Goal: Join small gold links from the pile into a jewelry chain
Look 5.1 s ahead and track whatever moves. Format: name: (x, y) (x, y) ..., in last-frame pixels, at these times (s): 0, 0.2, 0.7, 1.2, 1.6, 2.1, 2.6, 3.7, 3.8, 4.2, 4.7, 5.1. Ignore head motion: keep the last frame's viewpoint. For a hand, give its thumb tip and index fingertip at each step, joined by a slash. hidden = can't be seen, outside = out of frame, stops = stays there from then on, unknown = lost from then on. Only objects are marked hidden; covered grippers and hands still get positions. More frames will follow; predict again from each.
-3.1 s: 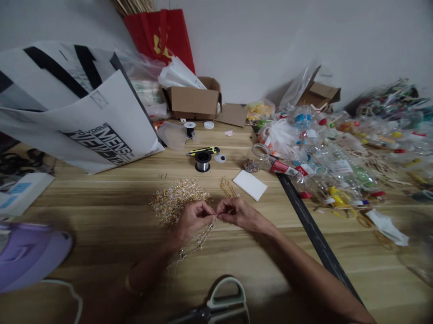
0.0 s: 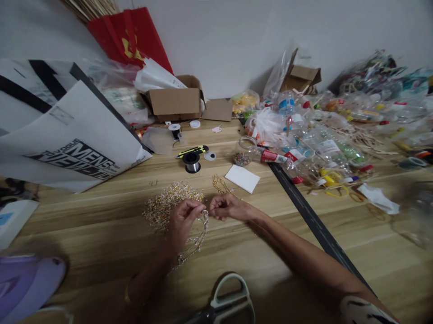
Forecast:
left hand: (203, 207)/(201, 210) (202, 206)/(200, 208) (203, 206)/(201, 210) (203, 207)/(200, 209) (202, 206)/(201, 208) (201, 205)/(199, 208) (205, 210)/(204, 212) (209, 216)/(207, 216) (210, 217)/(206, 217) (204, 210)/(203, 212) stops
right hand: (211, 214)/(213, 215) (212, 214)/(213, 214) (210, 208)/(214, 210) (212, 208)/(211, 212) (210, 211)/(209, 213) (210, 209)/(209, 212) (211, 208)/(209, 209) (209, 213)/(209, 212) (208, 214)/(208, 213) (208, 217)/(205, 215) (208, 218)/(207, 217) (206, 219)/(203, 217)

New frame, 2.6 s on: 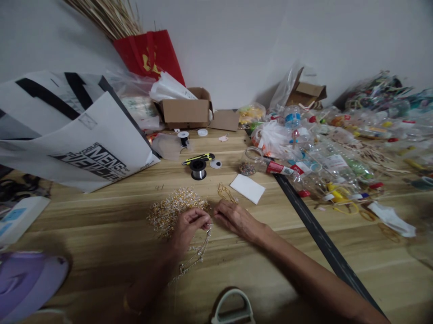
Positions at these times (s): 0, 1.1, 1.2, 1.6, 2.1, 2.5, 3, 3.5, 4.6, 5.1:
left hand: (210, 218)/(209, 220) (214, 225)/(212, 224) (215, 226)/(211, 226) (209, 218)/(208, 220) stops
right hand: (216, 217)/(214, 218) (214, 222)/(214, 220) (214, 222)/(213, 221) (213, 225)/(210, 223) (213, 226)/(212, 226) (211, 227)/(208, 225) (213, 223)/(210, 223) stops

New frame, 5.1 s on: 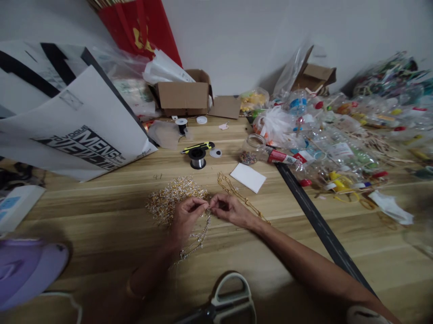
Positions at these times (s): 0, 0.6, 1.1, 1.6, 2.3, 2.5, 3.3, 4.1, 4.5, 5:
left hand: (208, 205)/(207, 206) (208, 204)/(206, 204) (208, 204)/(206, 204) (210, 207)/(209, 206) (210, 206)/(205, 199) (209, 206)/(209, 204) (209, 206)/(206, 211) (209, 204)/(206, 210) (211, 207)/(207, 212) (212, 210)/(209, 215)
right hand: (210, 211)/(212, 211) (210, 211)/(214, 208) (210, 212)/(212, 208) (210, 210)/(213, 210) (213, 203)/(215, 205) (213, 203)/(216, 205) (212, 204)/(215, 207) (214, 209)/(212, 211) (215, 215)/(212, 217) (214, 218)/(209, 220)

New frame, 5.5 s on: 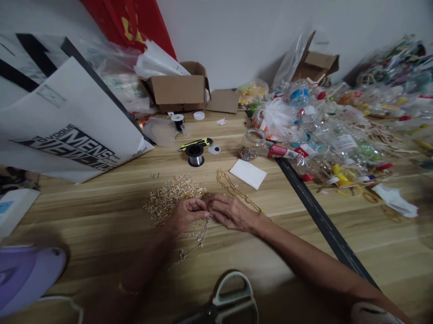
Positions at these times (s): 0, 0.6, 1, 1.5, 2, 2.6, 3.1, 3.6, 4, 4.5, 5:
left hand: (212, 215)/(207, 212) (213, 215)/(207, 212) (214, 214)/(208, 210) (212, 211)/(207, 210) (210, 206)/(206, 207) (209, 206)/(208, 206) (209, 205)/(208, 206) (213, 209)/(207, 198) (208, 207)/(212, 204) (208, 207)/(212, 208) (208, 205)/(211, 208)
right hand: (213, 215)/(209, 217) (213, 212)/(212, 217) (212, 216)/(211, 216) (212, 214)/(209, 211) (210, 211)/(210, 209) (210, 207)/(211, 208) stops

